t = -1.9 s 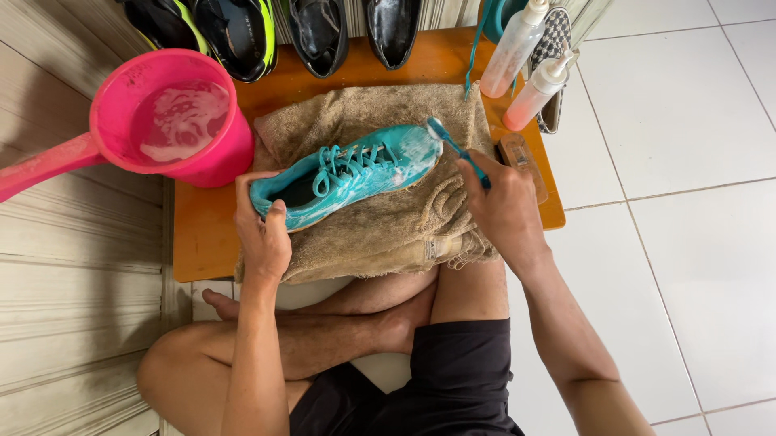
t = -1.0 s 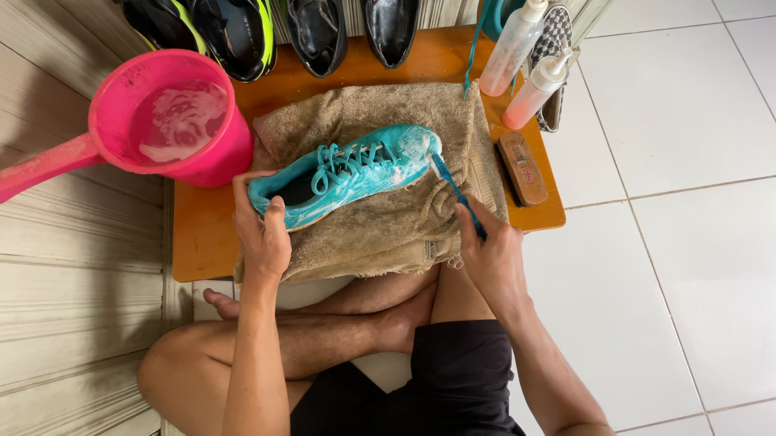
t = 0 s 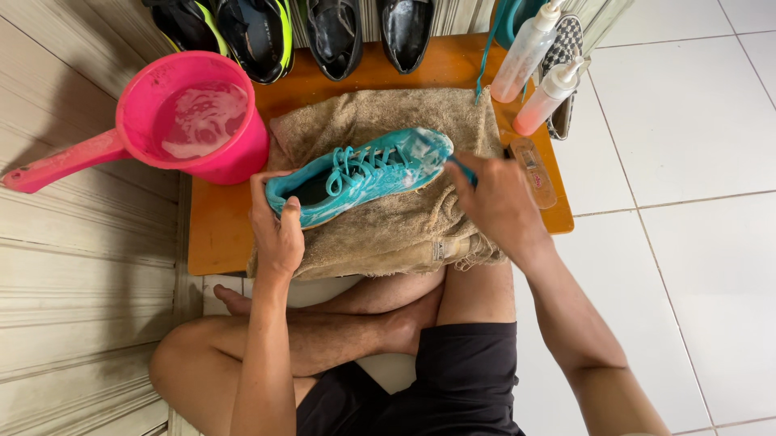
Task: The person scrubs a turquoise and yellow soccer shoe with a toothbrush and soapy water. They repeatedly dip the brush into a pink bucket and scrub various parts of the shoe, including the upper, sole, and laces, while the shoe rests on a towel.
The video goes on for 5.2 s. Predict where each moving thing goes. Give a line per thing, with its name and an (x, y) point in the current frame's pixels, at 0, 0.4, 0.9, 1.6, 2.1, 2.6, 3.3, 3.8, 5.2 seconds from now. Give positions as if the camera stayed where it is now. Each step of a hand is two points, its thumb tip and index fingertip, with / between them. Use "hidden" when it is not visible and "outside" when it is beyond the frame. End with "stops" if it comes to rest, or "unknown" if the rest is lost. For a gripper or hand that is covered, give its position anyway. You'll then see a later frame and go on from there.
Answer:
turquoise and yellow soccer shoe: (360, 176) (359, 176) (361, 176) (384, 142) (393, 153) (418, 147) (389, 135) (396, 144) (385, 142)
blue toothbrush: (457, 165) (451, 188) (462, 182) (500, 178) (457, 220) (457, 214) (411, 191) (401, 201) (177, 99)
left hand: (295, 200)/(290, 176) (297, 200)/(289, 175) (298, 201)/(291, 176) (293, 130)/(284, 102) (417, 65)/(460, 72) (425, 134)/(407, 84) (358, 209)/(312, 149) (361, 211)/(313, 153) (281, 175)/(276, 192)
right hand: (449, 163)/(449, 160) (453, 198)/(456, 194) (457, 184)/(457, 179) (503, 189)/(497, 179) (464, 236)/(460, 218) (462, 228)/(458, 212) (425, 201)/(411, 195) (413, 210)/(411, 204) (185, 100)/(212, 113)

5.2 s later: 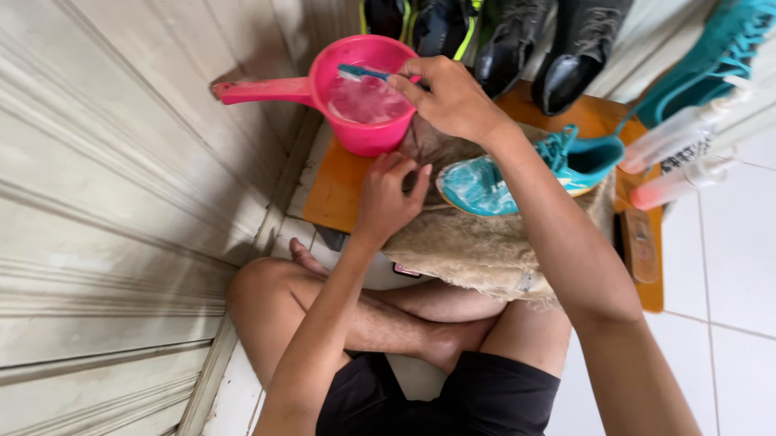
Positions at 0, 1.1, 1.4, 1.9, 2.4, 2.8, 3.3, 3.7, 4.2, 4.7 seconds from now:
turquoise and yellow soccer shoe: (533, 172) (535, 177) (536, 177) (540, 173) (540, 160) (539, 161) (539, 163) (542, 168) (558, 172) (527, 171)
blue toothbrush: (381, 76) (475, 210) (520, 236) (545, 237) (516, 214) (491, 221) (532, 211) (551, 213) (553, 239) (540, 210)
left hand: (427, 167)/(413, 180) (416, 196)/(448, 168) (423, 198)/(451, 166) (478, 222)/(471, 161) (484, 200)/(466, 158) (479, 203)/(465, 159) (481, 207)/(467, 161) (483, 215)/(467, 164) (504, 225)/(509, 141) (481, 214)/(456, 134)
right hand: (390, 80)/(398, 96) (481, 222)/(479, 209) (525, 254)/(524, 239) (552, 252)/(546, 242) (518, 240)/(513, 223) (504, 237)/(486, 227) (542, 226)/(524, 218) (561, 234)/(540, 226) (566, 249)/(553, 260) (550, 222)/(539, 206)

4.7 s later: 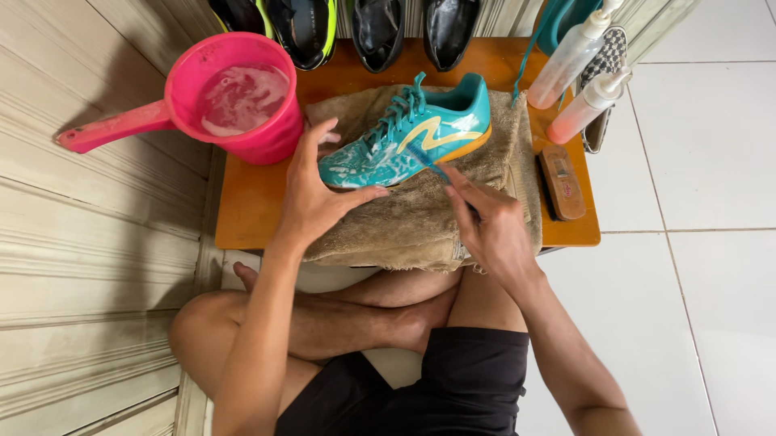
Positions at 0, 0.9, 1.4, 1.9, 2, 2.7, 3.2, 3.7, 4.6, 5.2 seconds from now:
blue toothbrush: (440, 174) (462, 147) (433, 166) (412, 181) (438, 161) (427, 157) (441, 147) (458, 148) (482, 149) (481, 141)
left hand: (385, 194)/(335, 118) (373, 178)/(326, 131) (369, 172)/(332, 132) (368, 172)/(331, 133) (368, 169)/(331, 131) (374, 187)/(332, 136) (372, 185)/(332, 135) (371, 185)/(334, 147) (367, 178)/(332, 150) (366, 178)/(331, 148)
right hand: (452, 185)/(439, 170) (470, 159)/(458, 154) (444, 183)/(433, 169) (421, 194)/(414, 178) (444, 177)/(439, 163) (427, 170)/(437, 194) (441, 153)/(440, 175) (458, 153)/(450, 155) (487, 165)/(480, 155) (486, 149)/(474, 168)

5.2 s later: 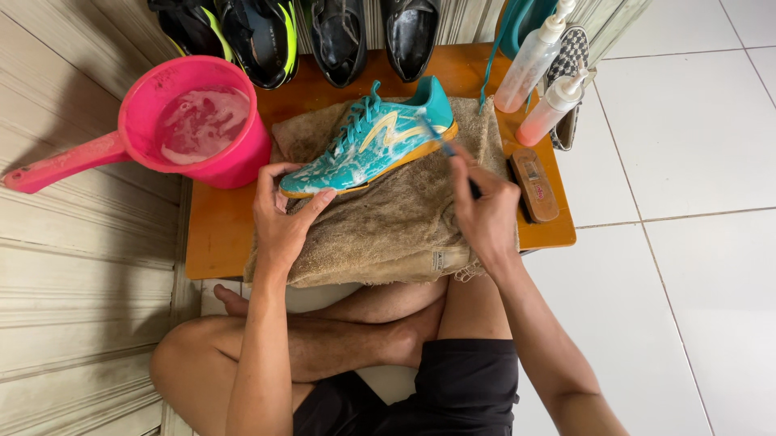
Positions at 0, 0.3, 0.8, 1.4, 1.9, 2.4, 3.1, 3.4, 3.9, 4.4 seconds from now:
blue toothbrush: (449, 151) (444, 142) (451, 142) (459, 162) (453, 127) (458, 122) (471, 151) (450, 159) (449, 172) (443, 173)
left hand: (337, 195)/(299, 168) (336, 195)/(299, 170) (333, 192)/(299, 168) (332, 195)/(299, 170) (334, 198)/(300, 172) (335, 198)/(298, 168) (335, 198)/(298, 166) (328, 192)/(294, 166) (324, 186)/(294, 165) (319, 181)/(295, 166)
right hand: (454, 159)/(444, 178) (445, 150)/(436, 160) (456, 156)/(445, 155) (465, 170)/(461, 161) (456, 136)/(447, 145) (457, 133)/(450, 126) (476, 163)/(472, 154) (456, 172)/(448, 161) (450, 187)/(446, 178) (451, 190)/(446, 178)

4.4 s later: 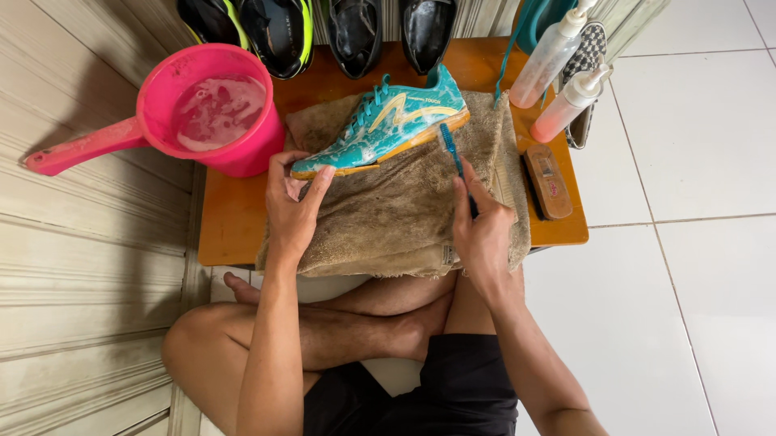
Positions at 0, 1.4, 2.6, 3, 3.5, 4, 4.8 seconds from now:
turquoise and yellow soccer shoe: (386, 126) (387, 141) stops
blue toothbrush: (458, 166) (437, 163) (345, 198) (334, 188) (341, 201) (364, 189) (327, 200)
left hand: (334, 171)/(310, 155) (346, 202)/(307, 157) (353, 217)/(317, 164) stops
right hand: (466, 183)/(460, 171) (440, 171)/(432, 178) (350, 204)/(343, 194) (351, 191)/(340, 189) (365, 209)/(361, 203) (382, 196)/(369, 188) (343, 203)/(334, 200)

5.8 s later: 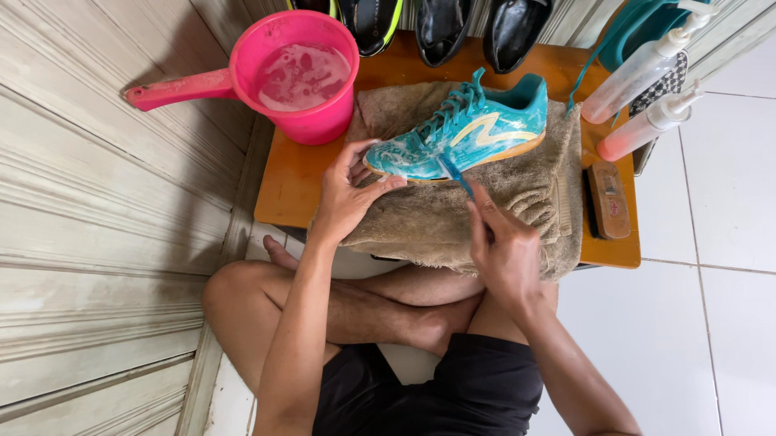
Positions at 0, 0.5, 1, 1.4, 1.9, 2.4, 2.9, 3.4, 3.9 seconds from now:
turquoise and yellow soccer shoe: (458, 133) (459, 134) (459, 132) (458, 130) (461, 129) (458, 126) (472, 119) (452, 125) (429, 132)
blue toothbrush: (463, 183) (505, 175) (507, 141) (521, 150) (546, 145) (559, 155) (551, 158) (568, 159) (508, 178)
left hand: (407, 186)/(380, 139) (405, 184)/(377, 140) (401, 179)/(378, 139) (399, 176)/(377, 138) (397, 173)/(377, 142) (400, 160)/(374, 137) (435, 149)/(361, 115) (411, 148)/(326, 116) (374, 152)/(331, 132)
right hand: (474, 205)/(470, 182) (513, 191)/(504, 172) (512, 151)/(504, 156) (524, 160)/(510, 165) (547, 157)/(540, 147) (562, 168)/(561, 151) (550, 172)/(549, 153) (571, 184)/(553, 175) (506, 198)/(500, 188)

